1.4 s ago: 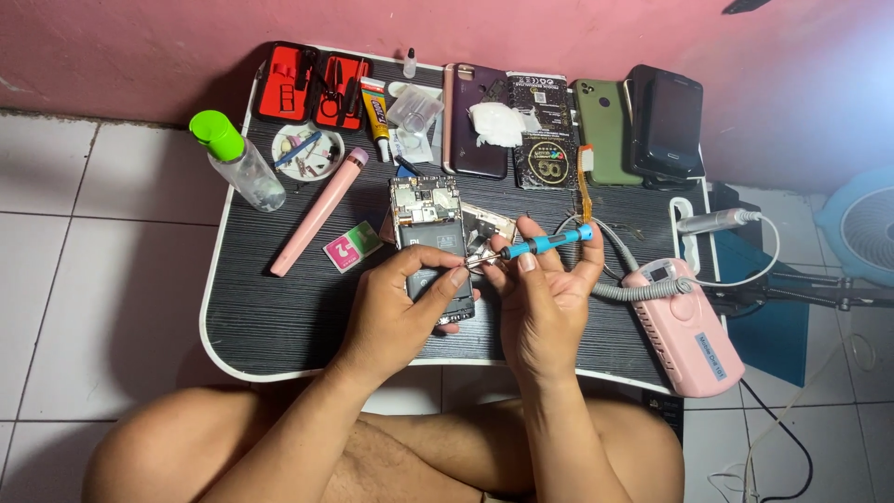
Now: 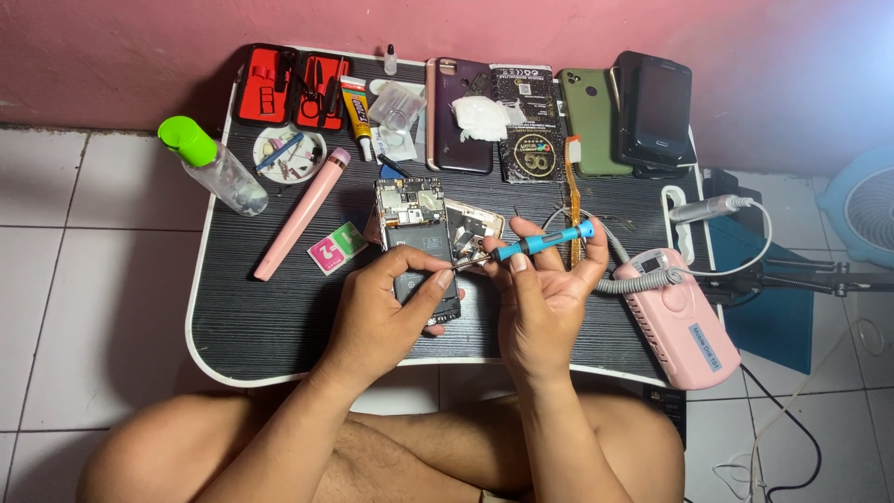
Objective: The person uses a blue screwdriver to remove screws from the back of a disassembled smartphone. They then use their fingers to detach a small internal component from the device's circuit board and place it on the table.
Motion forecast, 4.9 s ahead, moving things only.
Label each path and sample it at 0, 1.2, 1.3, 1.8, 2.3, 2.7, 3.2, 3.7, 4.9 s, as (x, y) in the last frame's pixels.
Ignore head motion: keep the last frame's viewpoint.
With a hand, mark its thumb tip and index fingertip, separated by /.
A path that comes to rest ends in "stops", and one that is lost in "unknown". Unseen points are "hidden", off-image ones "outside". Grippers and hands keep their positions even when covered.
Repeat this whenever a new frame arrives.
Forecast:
opened smartphone with exposed battery: (418, 247) (416, 238) (414, 240) (403, 229) (399, 227) (398, 224) (404, 227) stops
blue screwdriver: (536, 243) (579, 266) (586, 268) (563, 294) (546, 291) (536, 289) (521, 285) (493, 299) (504, 308)
left hand: (448, 276)/(447, 267) (424, 280)/(417, 201) (426, 291)/(416, 205) (440, 298)/(419, 213) (441, 295)/(424, 220) (441, 293)/(424, 219) (441, 287)/(432, 221) (445, 283)/(439, 225) (444, 281)/(439, 226)
right hand: (517, 256)/(592, 221) (560, 275)/(644, 250) (566, 279)/(657, 256) (535, 301)/(635, 295) (522, 297)/(618, 295) (516, 297)/(602, 296) (519, 293)/(548, 280) (499, 309)/(548, 329) (507, 326)/(523, 309)

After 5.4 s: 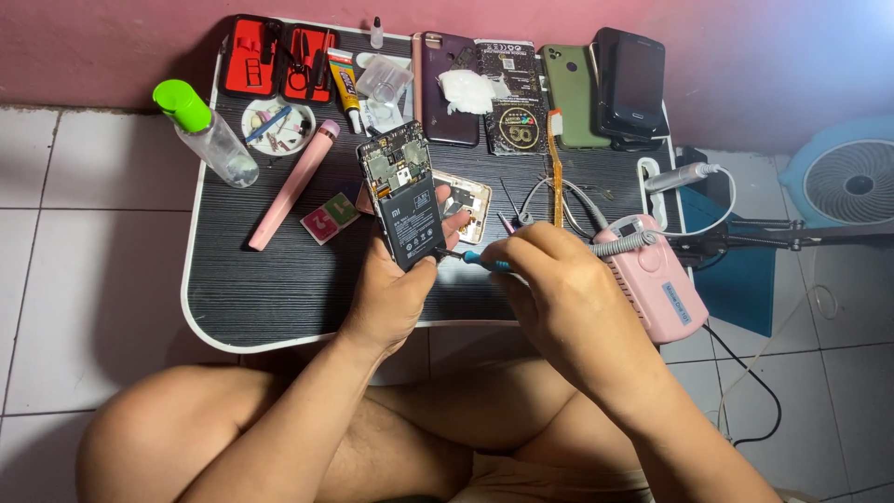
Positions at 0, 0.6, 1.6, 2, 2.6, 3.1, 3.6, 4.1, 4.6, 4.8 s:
blue screwdriver: (494, 263) (497, 264) (484, 260) (487, 257) (497, 262) (480, 256) (476, 254) (495, 258) (494, 258) (508, 258)
left hand: (435, 260)/(433, 194) (438, 253)/(433, 193) (438, 252)/(432, 193) (440, 253)/(429, 193) (440, 250)/(423, 189) (441, 249)/(427, 191) (439, 251)/(430, 193) (439, 251)/(428, 191) (441, 250)/(422, 188) (436, 245)/(417, 186)
right hand: (488, 285)/(495, 256) (488, 276)/(527, 283) (492, 265)/(543, 287) (492, 261)/(526, 263) (491, 283)/(520, 254) (489, 257)/(533, 279) (484, 256)/(526, 271) (491, 278)/(509, 256) (480, 271)/(507, 264) (505, 269)/(510, 240)

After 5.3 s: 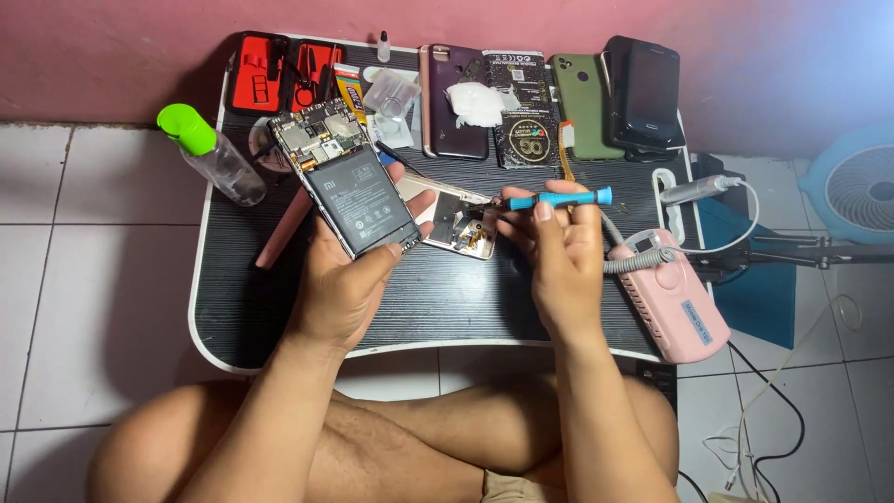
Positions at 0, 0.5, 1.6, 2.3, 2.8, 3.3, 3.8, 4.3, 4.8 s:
opened smartphone with exposed battery: (344, 180) (319, 176) (395, 200) (427, 217) (426, 219) (428, 220) (417, 207) (410, 206) (409, 204)
blue screwdriver: (549, 200) (506, 192) (543, 220) (548, 226) (558, 229) (559, 230) (580, 238) (584, 255) (558, 246)
left hand: (404, 243)/(369, 167) (372, 233)/(372, 166) (418, 225)/(423, 196) (465, 254)/(462, 249) (466, 255)/(462, 251) (470, 260)/(463, 250) (440, 248)/(360, 178) (453, 273)/(426, 198) (452, 282)/(439, 204)
right hand: (545, 206)/(547, 191) (479, 211)/(537, 160) (533, 225)/(589, 191) (535, 228)/(592, 199) (538, 235)/(618, 206) (534, 238)/(625, 207) (558, 245)/(663, 222) (556, 257)/(656, 247) (531, 256)/(616, 228)

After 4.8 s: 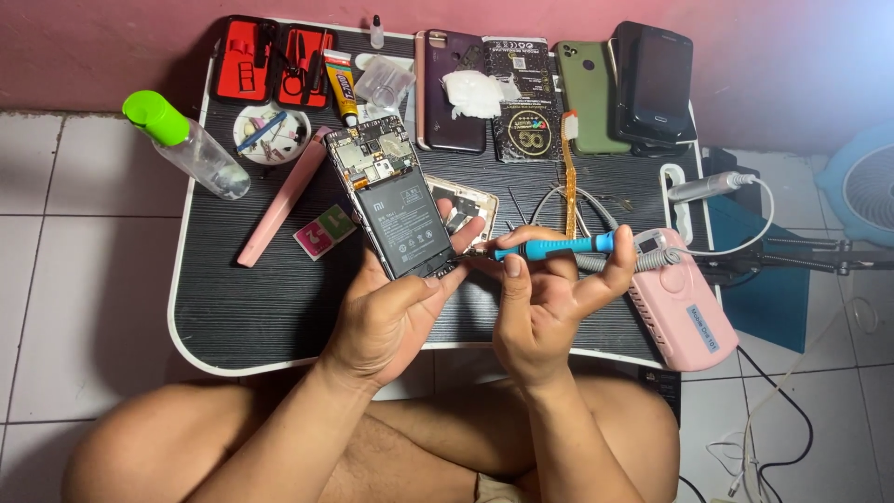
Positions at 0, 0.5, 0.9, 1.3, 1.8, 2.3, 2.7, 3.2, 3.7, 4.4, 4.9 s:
blue screwdriver: (548, 247) (540, 248) (529, 252) (509, 257) (491, 279) (505, 276) (488, 277) (501, 274) (504, 277) (505, 275) (497, 272)
left hand: (436, 284)/(424, 200) (435, 282)/(427, 200) (435, 280)/(412, 195) (427, 280)/(420, 203) (368, 226)/(422, 201) (375, 230)/(426, 203) stops
right hand: (519, 258)/(611, 230) (515, 259)/(601, 230) (507, 262)/(578, 238) (497, 259)/(543, 251) (511, 273)/(566, 303) (516, 288)/(532, 268) (514, 273)/(533, 282) (515, 290)/(520, 272) (504, 301)/(514, 263) (502, 289)/(509, 265) (491, 274)/(510, 267)

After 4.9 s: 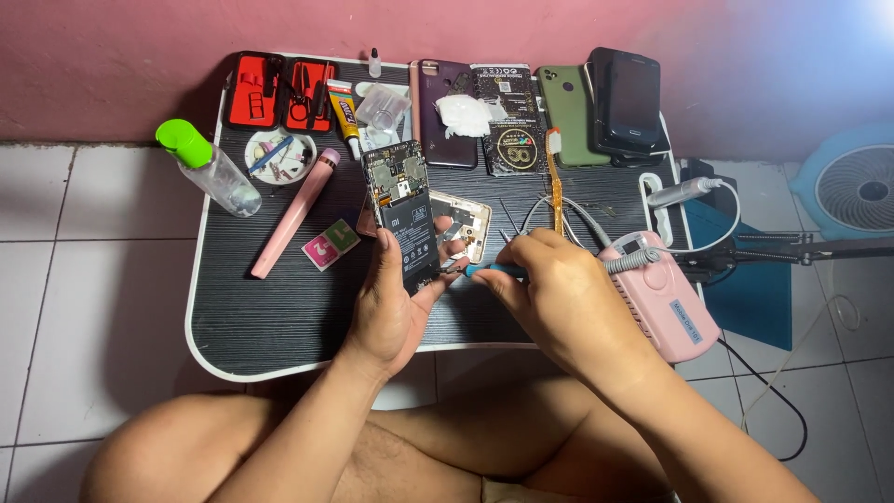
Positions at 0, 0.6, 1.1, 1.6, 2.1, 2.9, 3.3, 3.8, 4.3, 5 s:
opened smartphone with exposed battery: (404, 218) (341, 185) (319, 184) (301, 186) (328, 192) (406, 228) (418, 226) (431, 226) (441, 236) (433, 233)
blue screwdriver: (492, 271) (571, 215) (495, 191) (419, 254) (479, 207) (486, 247) (500, 240) (568, 237) (543, 257) (540, 260)
left hand: (383, 232)/(409, 204) (370, 217)/(357, 173) (344, 218)/(333, 160) (327, 215)/(329, 176) (347, 217)/(362, 183) (432, 238)/(437, 240) (426, 234)/(434, 240) (432, 236)/(447, 248) (432, 244)/(450, 243) (437, 240)/(450, 240)
right hand: (487, 273)/(503, 266) (573, 219)/(582, 209) (488, 195)/(522, 133) (428, 264)/(413, 234) (454, 213)/(447, 212) (441, 242)/(440, 233) (449, 237)/(445, 231) (561, 232)/(581, 197) (529, 257)/(609, 242) (524, 258)/(601, 249)

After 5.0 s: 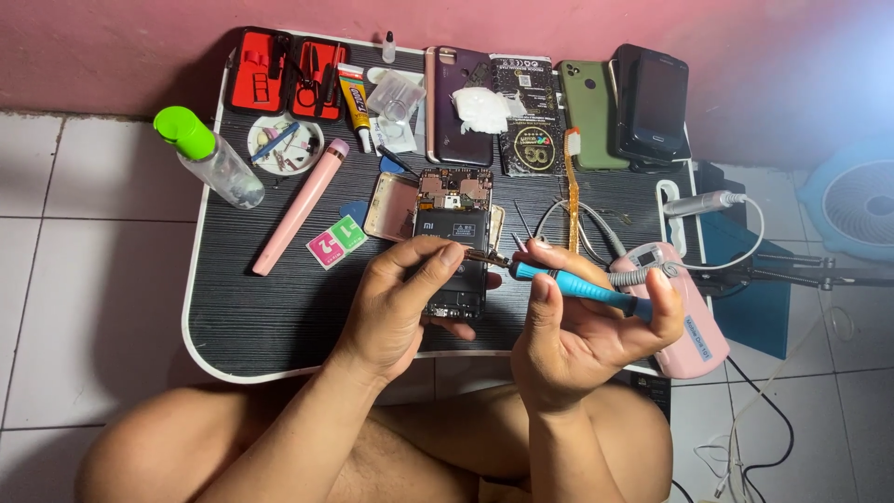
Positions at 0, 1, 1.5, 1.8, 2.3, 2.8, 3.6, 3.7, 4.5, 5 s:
opened smartphone with exposed battery: (451, 243) (456, 238) (456, 239) (456, 238) (458, 238) (451, 228) (431, 216) (432, 217) (422, 214) (437, 229)
blue screwdriver: (570, 285) (587, 278) (588, 278) (586, 277) (589, 277) (609, 267) (549, 285) (548, 286) (517, 301) (520, 328)
left hand: (456, 252)/(469, 251) (469, 253)/(485, 259) (470, 255)/(481, 259) (473, 257)/(484, 259) (477, 259)/(486, 261) (413, 227)/(391, 178) (387, 224)/(459, 200) (388, 224)/(459, 199) (391, 230)/(445, 198) (408, 248)/(462, 219)
right hand: (551, 280)/(639, 280) (564, 270)/(667, 258) (566, 273)/(667, 258) (566, 272)/(664, 255) (563, 272)/(654, 257) (602, 258)/(705, 246) (538, 289)/(624, 265) (535, 289)/(621, 269) (517, 310)/(565, 302) (531, 347)/(549, 328)

